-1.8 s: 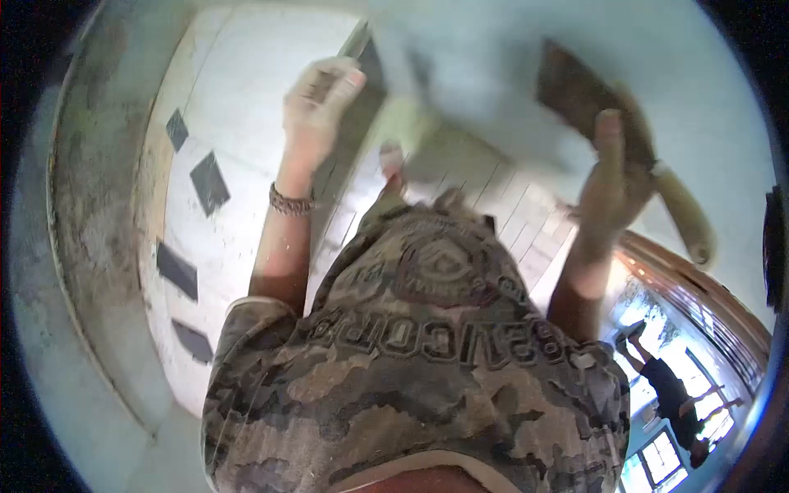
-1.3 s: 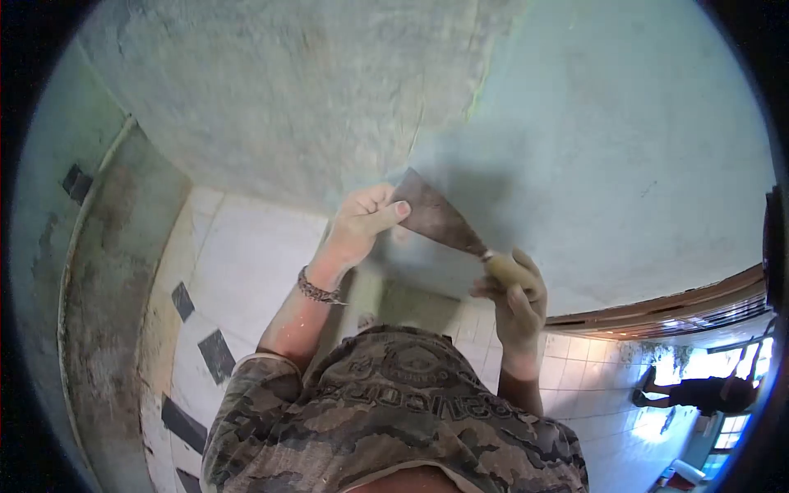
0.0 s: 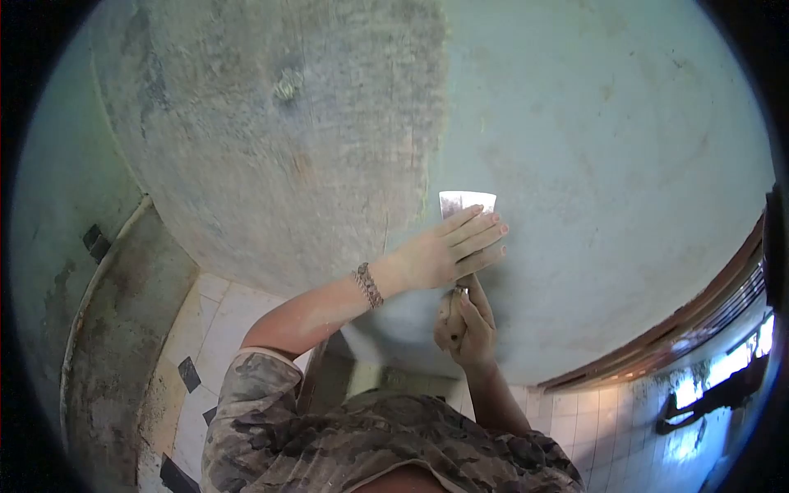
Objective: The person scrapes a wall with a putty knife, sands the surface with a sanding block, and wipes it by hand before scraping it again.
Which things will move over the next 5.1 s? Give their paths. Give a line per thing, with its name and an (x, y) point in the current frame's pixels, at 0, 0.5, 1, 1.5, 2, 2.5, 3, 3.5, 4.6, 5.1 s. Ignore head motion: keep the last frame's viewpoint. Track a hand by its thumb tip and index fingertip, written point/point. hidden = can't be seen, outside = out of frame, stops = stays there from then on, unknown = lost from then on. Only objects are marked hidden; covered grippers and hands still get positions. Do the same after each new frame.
putty knife with wooden handle: (465, 253) (438, 280) (443, 276) (444, 279) (443, 272) (443, 277) (449, 251) (445, 252) (448, 212) (440, 239)
left hand: (468, 264)/(500, 245) (442, 296)/(466, 282) (453, 290)/(458, 282) (455, 288)/(457, 284) (457, 284)/(455, 278) (454, 290)/(453, 283) (457, 270)/(457, 262) (458, 265)/(458, 258) (459, 236)/(457, 227) (450, 257)/(448, 250)
right hand: (468, 292)/(453, 262) (438, 310)/(425, 291) (441, 304)/(432, 282) (440, 307)/(433, 287) (438, 302)/(429, 284) (441, 301)/(431, 283) (445, 280)/(436, 261) (442, 280)/(434, 260) (440, 253)/(429, 236) (432, 271)/(421, 254)

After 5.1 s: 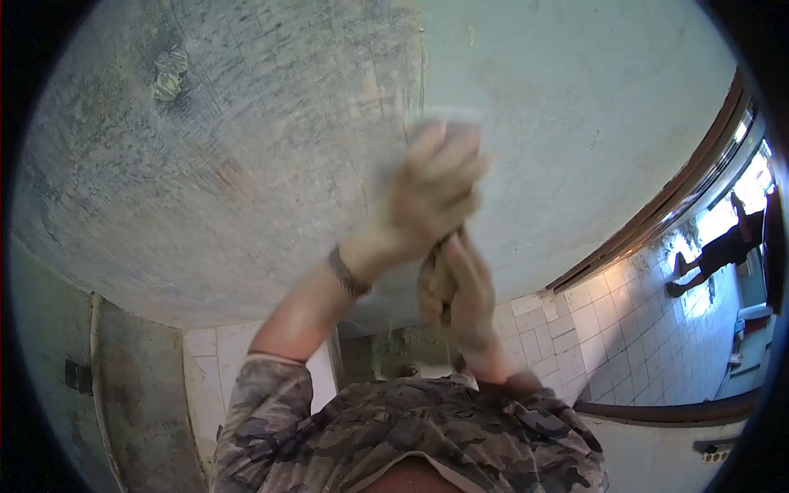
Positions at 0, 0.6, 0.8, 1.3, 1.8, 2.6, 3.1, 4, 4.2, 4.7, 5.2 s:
putty knife with wooden handle: (445, 197) (456, 226) (441, 242) (445, 229) (441, 246) (444, 233) (447, 220) (450, 216) (455, 202) (447, 220) (453, 171)
left hand: (465, 213)/(459, 206) (478, 239)/(468, 231) (459, 255)/(453, 247) (464, 243)/(456, 236) (464, 249)/(452, 247) (472, 244)/(457, 239) (473, 236)/(458, 234) (474, 235)/(463, 230) (481, 223)/(465, 216) (469, 237)/(458, 233) (483, 193)/(466, 186)
right hand: (454, 240)/(428, 224) (471, 265)/(445, 241) (451, 272)/(431, 257) (453, 262)/(431, 248) (451, 272)/(428, 255) (455, 262)/(427, 255) (460, 259)/(435, 238) (465, 256)/(440, 235) (465, 242)/(438, 224) (459, 248)/(435, 230) (462, 222)/(432, 205)

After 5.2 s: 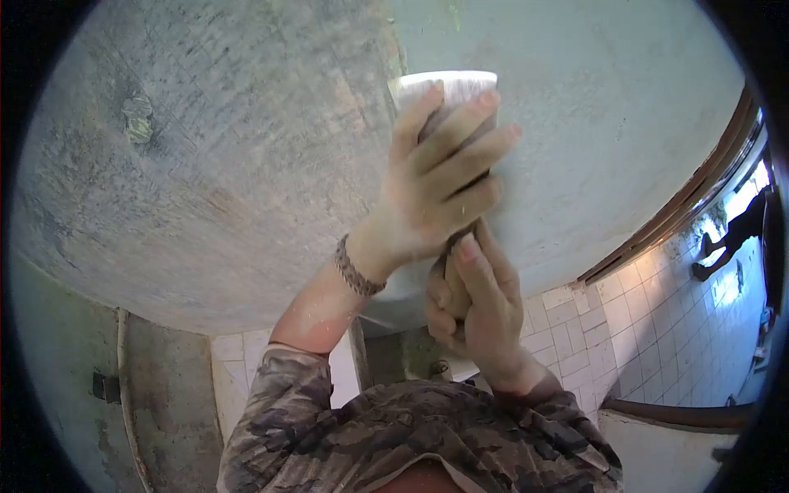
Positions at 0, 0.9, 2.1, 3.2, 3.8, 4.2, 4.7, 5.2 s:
putty knife with wooden handle: (455, 182) (449, 265) (458, 231) (480, 241) (492, 239) (512, 225) (515, 234) (532, 225)
left hand: (491, 207)/(471, 200) (473, 269)/(459, 267) (483, 249)/(471, 246) (500, 252)/(493, 247) (523, 243)/(504, 242) (544, 239)/(525, 236) (539, 249)/(525, 244) (559, 241)/(544, 234)
right hand: (467, 243)/(435, 220) (457, 291)/(440, 281) (467, 268)/(442, 264) (491, 268)/(465, 254) (503, 268)/(480, 248) (525, 263)/(498, 240) (529, 261)/(507, 239) (542, 261)/(518, 243)

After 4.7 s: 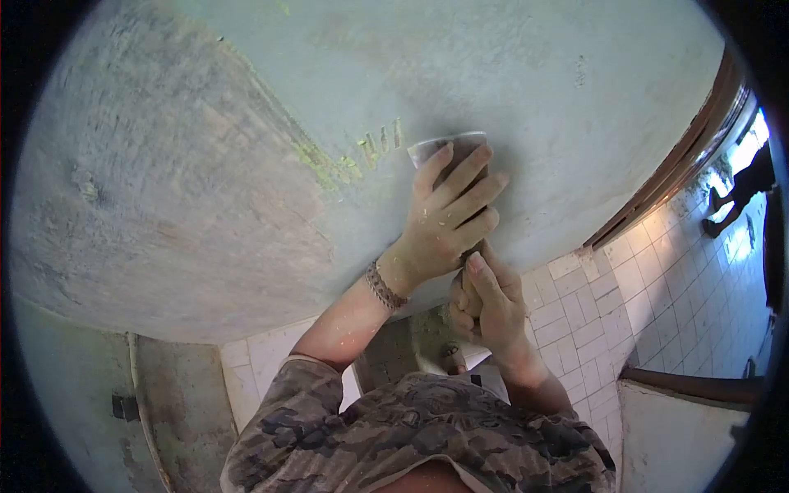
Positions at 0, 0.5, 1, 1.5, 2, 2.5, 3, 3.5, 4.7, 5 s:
putty knife with wooden handle: (461, 214) (480, 202) (474, 183) (455, 221) (449, 217) (458, 220) (478, 208) (495, 183) (446, 198) (439, 199)
left hand: (492, 229)/(475, 225) (515, 217)/(494, 211) (496, 203)/(488, 194) (477, 233)/(472, 226) (478, 228)/(465, 223) (484, 216)/(474, 217) (509, 208)/(495, 206) (537, 187)/(518, 166) (478, 198)/(470, 170) (462, 201)/(461, 169)
right hand: (478, 245)/(456, 221) (498, 242)/(471, 223) (484, 234)/(456, 217) (475, 257)/(454, 236) (469, 256)/(447, 237) (484, 257)/(459, 232) (528, 243)/(501, 219) (548, 203)/(521, 188) (503, 235)/(476, 211) (500, 235)/(469, 211)

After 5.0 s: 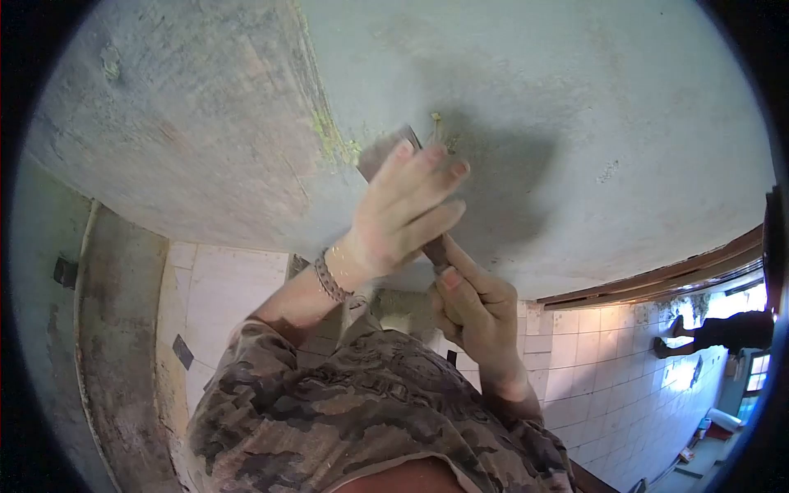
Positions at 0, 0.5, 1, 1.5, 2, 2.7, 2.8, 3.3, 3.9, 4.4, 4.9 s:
putty knife with wooden handle: (419, 216) (413, 233) (402, 225) (399, 223) (406, 232) (399, 227) (399, 230) (405, 226) (406, 224) (406, 212) (406, 197)
left hand: (439, 227)/(452, 200) (431, 251)/(445, 226) (424, 234)/(438, 220) (414, 230)/(426, 215) (418, 241)/(423, 240) (419, 236)/(419, 236) (420, 239)/(421, 240) (421, 239)/(416, 239) (429, 236)/(422, 236) (427, 226)/(415, 227) (430, 206)/(418, 207)
right hand: (455, 275)/(440, 239) (437, 288)/(425, 254) (427, 281)/(417, 246) (417, 270)/(407, 235) (408, 280)/(402, 241) (406, 280)/(397, 243) (399, 279)/(395, 242) (404, 281)/(397, 243) (407, 275)/(402, 235) (402, 273)/(404, 227) (402, 269)/(402, 220)

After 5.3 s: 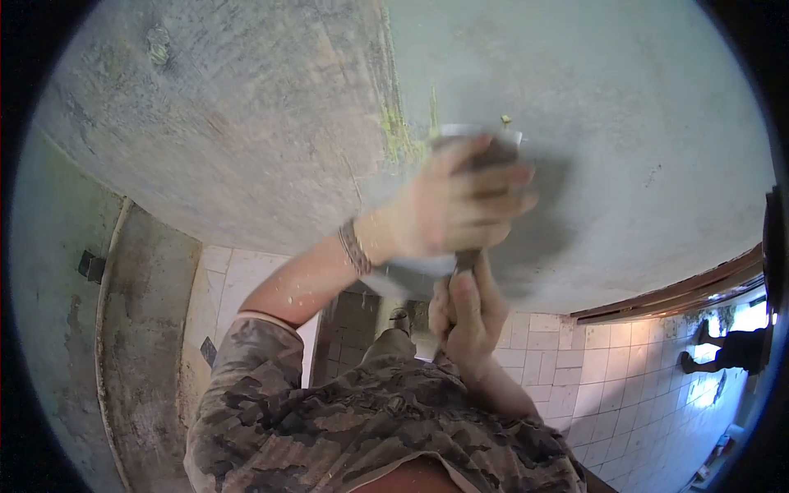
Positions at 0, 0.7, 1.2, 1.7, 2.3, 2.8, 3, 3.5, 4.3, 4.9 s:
putty knife with wooden handle: (471, 216) (464, 214) (458, 222) (448, 224) (447, 226) (460, 215) (465, 187) (460, 199) (493, 114) (480, 212)
left hand: (489, 229)/(481, 228) (484, 229)/(475, 228) (480, 237)/(470, 235) (466, 237)/(459, 237) (471, 235)/(462, 238) (480, 223)/(471, 226) (491, 201)/(478, 204) (490, 204)/(479, 204) (530, 121)/(518, 122) (502, 231)/(497, 229)
right hand: (469, 270)/(465, 230) (460, 278)/(452, 240) (458, 272)/(458, 240) (447, 273)/(444, 235) (450, 277)/(449, 237) (453, 275)/(452, 235) (455, 259)/(451, 214) (456, 264)/(458, 218) (489, 209)/(484, 152) (474, 288)/(472, 223)

